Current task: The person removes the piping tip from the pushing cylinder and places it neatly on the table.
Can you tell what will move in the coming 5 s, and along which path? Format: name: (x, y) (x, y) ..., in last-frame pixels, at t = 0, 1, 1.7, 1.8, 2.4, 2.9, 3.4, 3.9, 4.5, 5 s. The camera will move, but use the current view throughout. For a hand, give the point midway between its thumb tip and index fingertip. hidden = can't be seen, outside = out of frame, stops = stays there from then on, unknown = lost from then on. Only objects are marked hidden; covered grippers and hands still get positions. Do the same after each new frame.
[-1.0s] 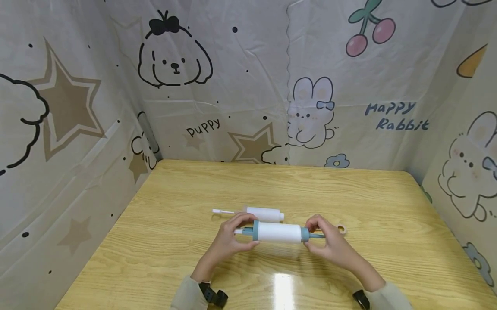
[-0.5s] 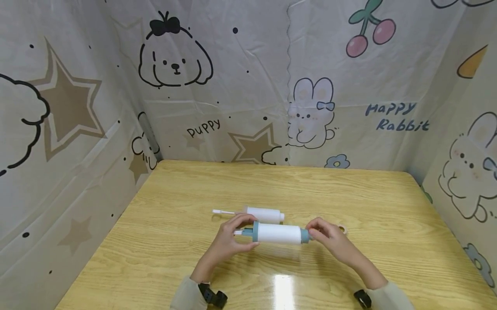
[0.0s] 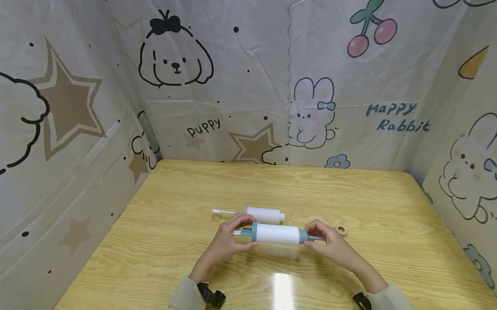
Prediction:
white piping cylinder with blue plunger: (273, 233) (272, 234) (272, 235) (269, 235) (262, 239) (260, 241) stops
blue piping tip: (315, 239) hidden (314, 242) (313, 241) (315, 243) (315, 245) (314, 246) (314, 246) (314, 245) (307, 246)
left hand: (257, 229) (256, 229) (254, 230) (252, 230) (246, 233) (246, 235) (244, 237) (242, 237) (238, 229) (251, 227)

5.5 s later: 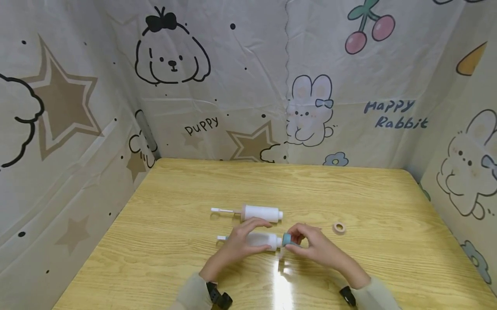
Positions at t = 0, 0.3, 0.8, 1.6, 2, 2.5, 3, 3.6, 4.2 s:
blue coupler ring: (287, 239) (282, 242) (280, 241) (277, 240) (279, 241) (278, 242) (277, 241) (282, 235) (304, 236)
blue piping tip: (299, 245) (296, 245) (290, 246) (287, 243) (273, 242) (271, 243) (270, 242) (272, 237) (276, 234)
right hand: (284, 240) (279, 242) (284, 245) (289, 244) (284, 244) (282, 244) (282, 240) (279, 235) (301, 235)

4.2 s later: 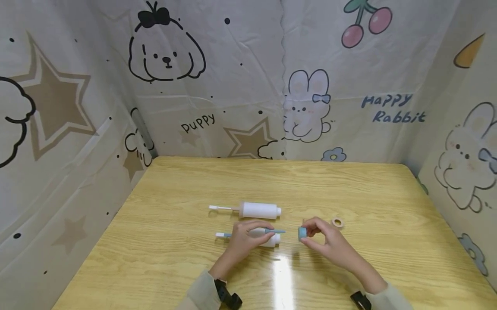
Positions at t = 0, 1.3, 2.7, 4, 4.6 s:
blue coupler ring: (302, 232) (343, 238) (348, 245) (348, 246) hidden
blue piping tip: (274, 231) (309, 236) (314, 239) (321, 244) (321, 246)
left hand: (273, 230) (307, 234) (312, 238) (318, 241) (317, 243)
right hand: (299, 232) (337, 236) (342, 244) (342, 244) unknown

